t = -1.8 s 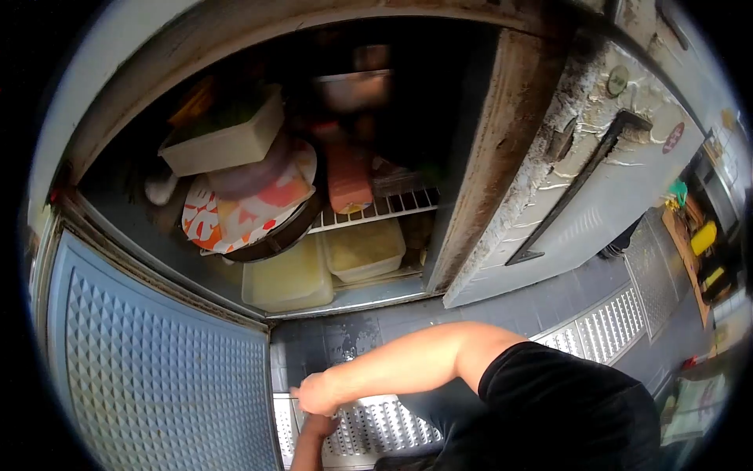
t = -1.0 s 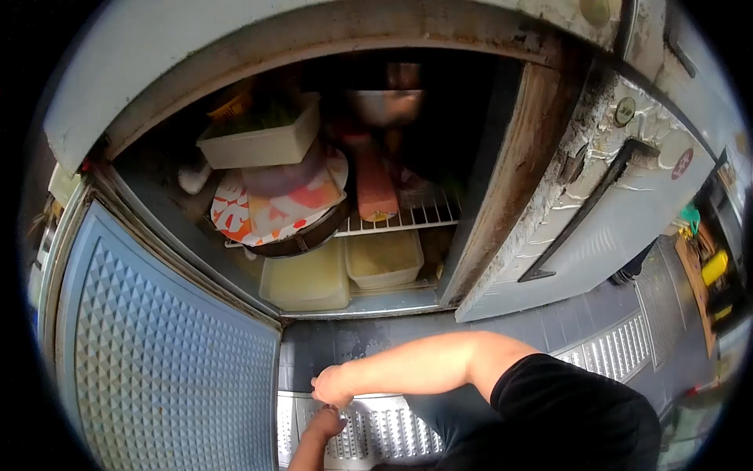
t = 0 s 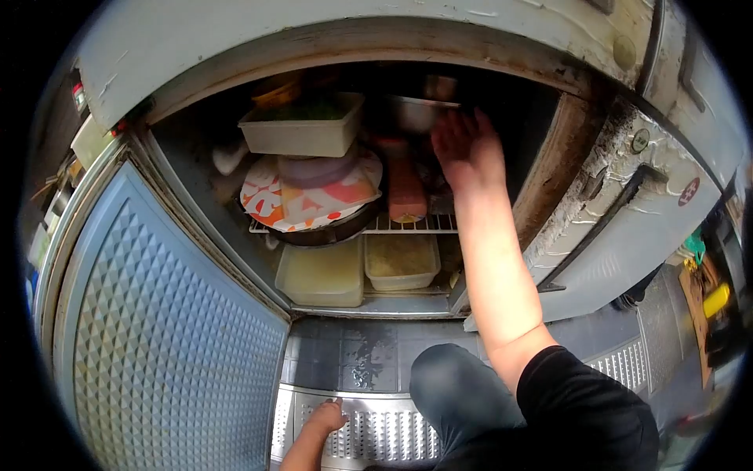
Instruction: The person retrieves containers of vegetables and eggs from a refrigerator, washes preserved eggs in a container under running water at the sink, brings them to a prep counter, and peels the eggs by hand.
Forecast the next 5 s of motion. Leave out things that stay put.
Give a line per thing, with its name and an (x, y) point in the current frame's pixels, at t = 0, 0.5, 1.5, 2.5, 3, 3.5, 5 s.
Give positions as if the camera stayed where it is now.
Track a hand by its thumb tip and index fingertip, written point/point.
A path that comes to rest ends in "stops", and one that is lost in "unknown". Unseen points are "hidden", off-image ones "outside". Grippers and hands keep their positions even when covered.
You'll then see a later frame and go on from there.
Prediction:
white rectangular tub of lettuce: (302, 126) (302, 126) (302, 126) (302, 126) (303, 126) (295, 138) (286, 336)
yellow bowl of chopped greens: (277, 93) (277, 93) (277, 93) (277, 93) (277, 93) (251, 94) (223, 342)
small steel bowl: (421, 114) (420, 120) (468, 107) (444, 109) stops
left hand: (348, 419)/(337, 400) (347, 416)/(336, 401) (341, 417)/(334, 401) (338, 414)/(334, 402) (341, 412)/(334, 397) (327, 383)/(314, 367) (236, 389)/(227, 353)
right hand: (477, 112)/(464, 109) (463, 123)/(463, 127) (484, 102)/(486, 101) (368, 115)/(372, 124) (344, 105)/(343, 119) (361, 118)/(346, 138) (310, 206)/(321, 178)

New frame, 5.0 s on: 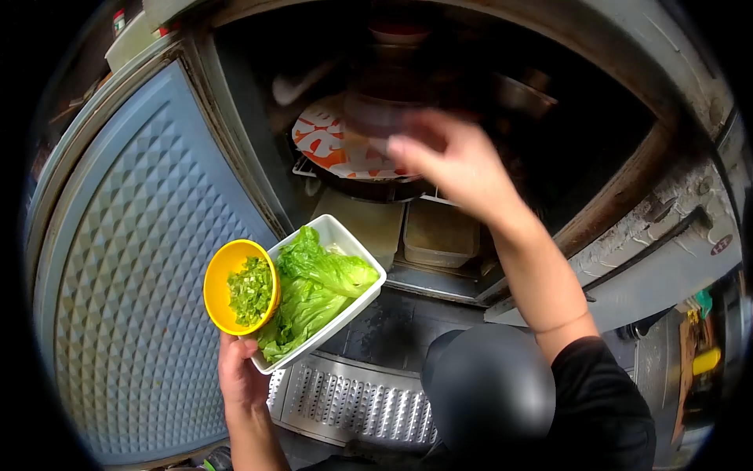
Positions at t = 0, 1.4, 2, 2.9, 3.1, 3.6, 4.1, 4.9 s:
white rectangular tub of lettuce: (313, 291) (320, 313) (321, 316) (323, 314) (320, 313) (329, 312) (317, 318) (307, 324)
yellow bowl of chopped greens: (241, 286) (262, 321) (259, 321) (262, 317) (258, 318) (242, 320) (234, 329) (250, 333)
white round container with red lid: (398, 35) (359, 29) (450, 136) (421, 124) (423, 136) (431, 261) (408, 285) (398, 330)
left hand: (248, 343)/(245, 299) (269, 357)/(260, 326) (264, 352)/(262, 328) (268, 350)/(262, 322) (260, 351)/(259, 328) (248, 366)/(253, 348) (245, 376)/(249, 356) (263, 371)/(253, 340)
right hand: (392, 150)/(403, 125) (383, 7)/outside (491, 161)/(509, 138) (455, 148)/(473, 125) (465, 154)/(483, 128) (467, 286)/(484, 251) (426, 312)/(432, 288) (409, 302)/(408, 299)

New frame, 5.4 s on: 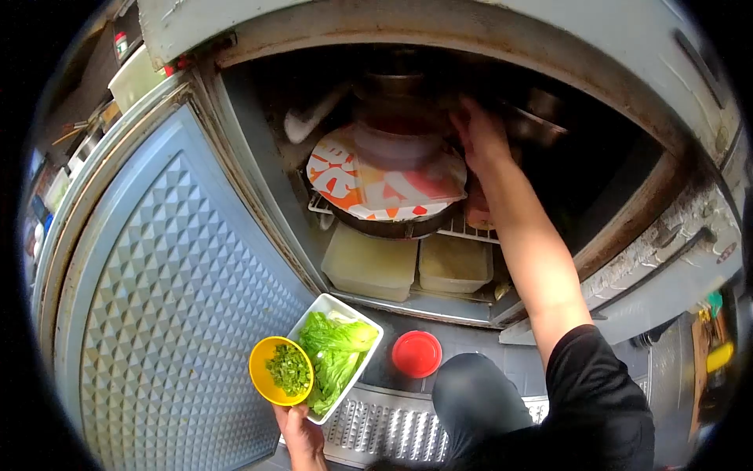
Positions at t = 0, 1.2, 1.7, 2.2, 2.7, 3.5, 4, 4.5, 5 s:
white rectangular tub of lettuce: (332, 356) (326, 352) (320, 357) (309, 362) (313, 348) (327, 356) (331, 354) (332, 351) (329, 346)
yellow bowl of chopped greens: (281, 371) (275, 370) (272, 369) (270, 367) (269, 361) (272, 383) (268, 384) (279, 379) (282, 370)
white round container with red lid: (416, 354) (416, 354) (416, 354) (416, 354) (416, 354) (416, 354) (416, 354) (418, 351) (454, 328)
large steel bowl of preserved eggs: (394, 85) (412, 60) (438, 163) (405, 339) (431, 360) (388, 405) (380, 408) stops
left hand: (303, 410)/(284, 377) (296, 410)/(275, 377) (291, 408)/(269, 378) (290, 405)/(266, 376) (296, 395)/(272, 376) (299, 422)/(292, 405) (293, 421)/(287, 398) (307, 412)/(289, 389) (308, 405)/(287, 379)
right hand: (463, 100)/(459, 97) (450, 29)/(439, 31) (520, 146)/(487, 147) (505, 326)/(482, 314) (507, 333)/(492, 332) (424, 389)/(419, 390) (433, 368)/(444, 372) (434, 343)/(436, 343) (482, 294)/(465, 296)

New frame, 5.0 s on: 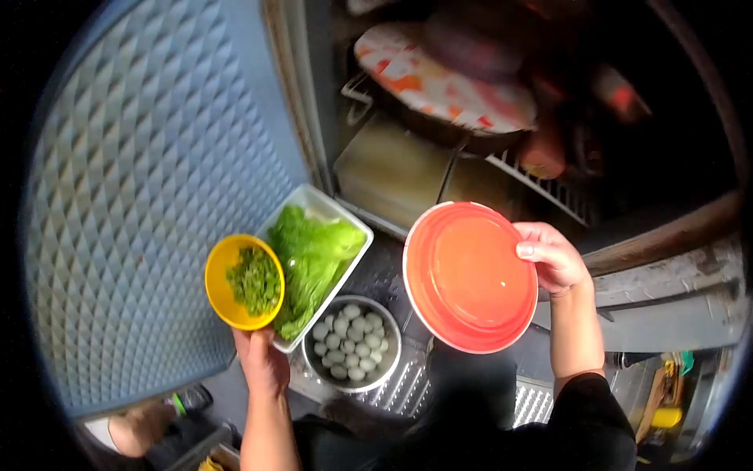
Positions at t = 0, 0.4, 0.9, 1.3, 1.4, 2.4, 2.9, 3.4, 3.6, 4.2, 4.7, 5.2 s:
white rectangular tub of lettuce: (308, 261) (309, 264) (316, 267) (314, 203) (308, 168) (381, 43) (401, 60) (427, 54) (421, 49) (439, 40) (427, 31) (419, 54)
yellow bowl of chopped greens: (245, 281) (249, 278) (246, 290) (212, 221) (197, 182) (304, 14) (324, 13) outside outside outside outside hidden
white round container with red lid: (471, 277) outside outside outside outside outside outside outside outside outside outside hidden
left hand: (265, 331)/(249, 294) (270, 328)/(252, 289) (269, 337)/(251, 295) (236, 293)/(223, 242) (221, 269)/(210, 217) (323, 69)/(287, 55) (308, 66)/(311, 61) (309, 7)/(328, 36) (295, 9)/(320, 35) (457, 105)/(394, 22) (447, 86)/(386, 19) (421, 107)/(344, 38)
right hand: (518, 244)/(493, 241) outside outside outside (505, 4)/outside (489, 43)/(499, 41) (527, 71)/(526, 45) (483, 95)/(502, 66) (458, 90)/(485, 61) (493, 105)/(491, 95) (489, 96)/(489, 90) (497, 100)/(507, 80)

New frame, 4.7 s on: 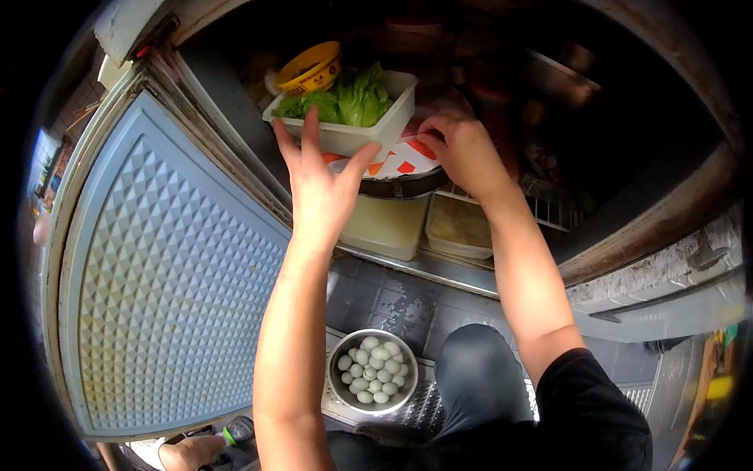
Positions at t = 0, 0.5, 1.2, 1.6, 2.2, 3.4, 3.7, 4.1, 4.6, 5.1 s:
white rectangular tub of lettuce: (341, 108) (340, 132) hidden hidden hidden hidden hidden hidden hidden hidden
large steel bowl of preserved eggs: (372, 371) (372, 371) (376, 378) (376, 382) (383, 390) hidden hidden hidden hidden hidden
refrigerator door with blue textured lining: (177, 283) (177, 283) (177, 283) (177, 283) (177, 283) (181, 304) (277, 303) (393, 230) (404, 213) (404, 213)
left hand: (373, 150)/(310, 107) (355, 176)/(281, 137) (336, 381)/(334, 377) (340, 382)/(341, 384) (347, 405)/(348, 403) unknown
right hand: (425, 139)/(425, 132) (422, 146)/(427, 124) (388, 408)/(370, 394) (382, 400)/(369, 384) (350, 396)/(353, 364) unknown

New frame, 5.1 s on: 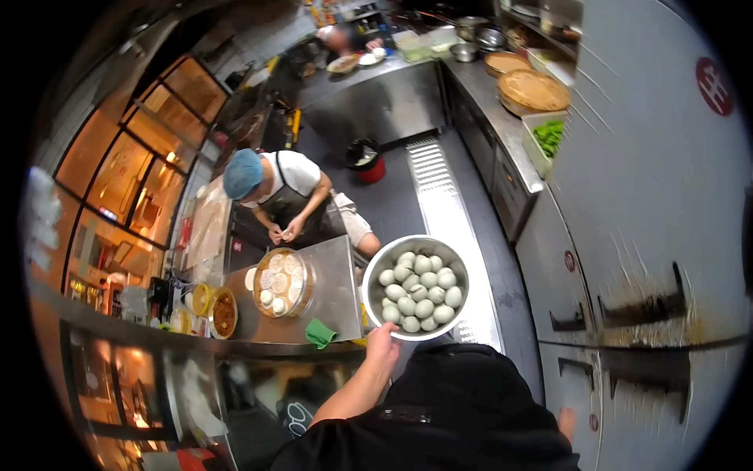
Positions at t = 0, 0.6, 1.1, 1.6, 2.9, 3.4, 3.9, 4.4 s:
large steel bowl of preserved eggs: (415, 287) (419, 271) (414, 195) (398, 154) (330, 97) (305, 97) (276, 102) (261, 106)
left hand: (396, 326)/(392, 320) (399, 307)/(397, 301) (394, 223)/(393, 220) (382, 175)/(380, 174) (322, 110)/(322, 111) (298, 107)/(298, 110) (269, 113)/(268, 115) (250, 119)/(251, 119)
right hand: (559, 409)/(564, 408) (548, 403)/(549, 406) (549, 326)/(549, 336) (507, 237)/(516, 249) (351, 87)/(350, 89) (322, 86)/(320, 89) (288, 92)/(287, 95) (269, 101)/(269, 102)

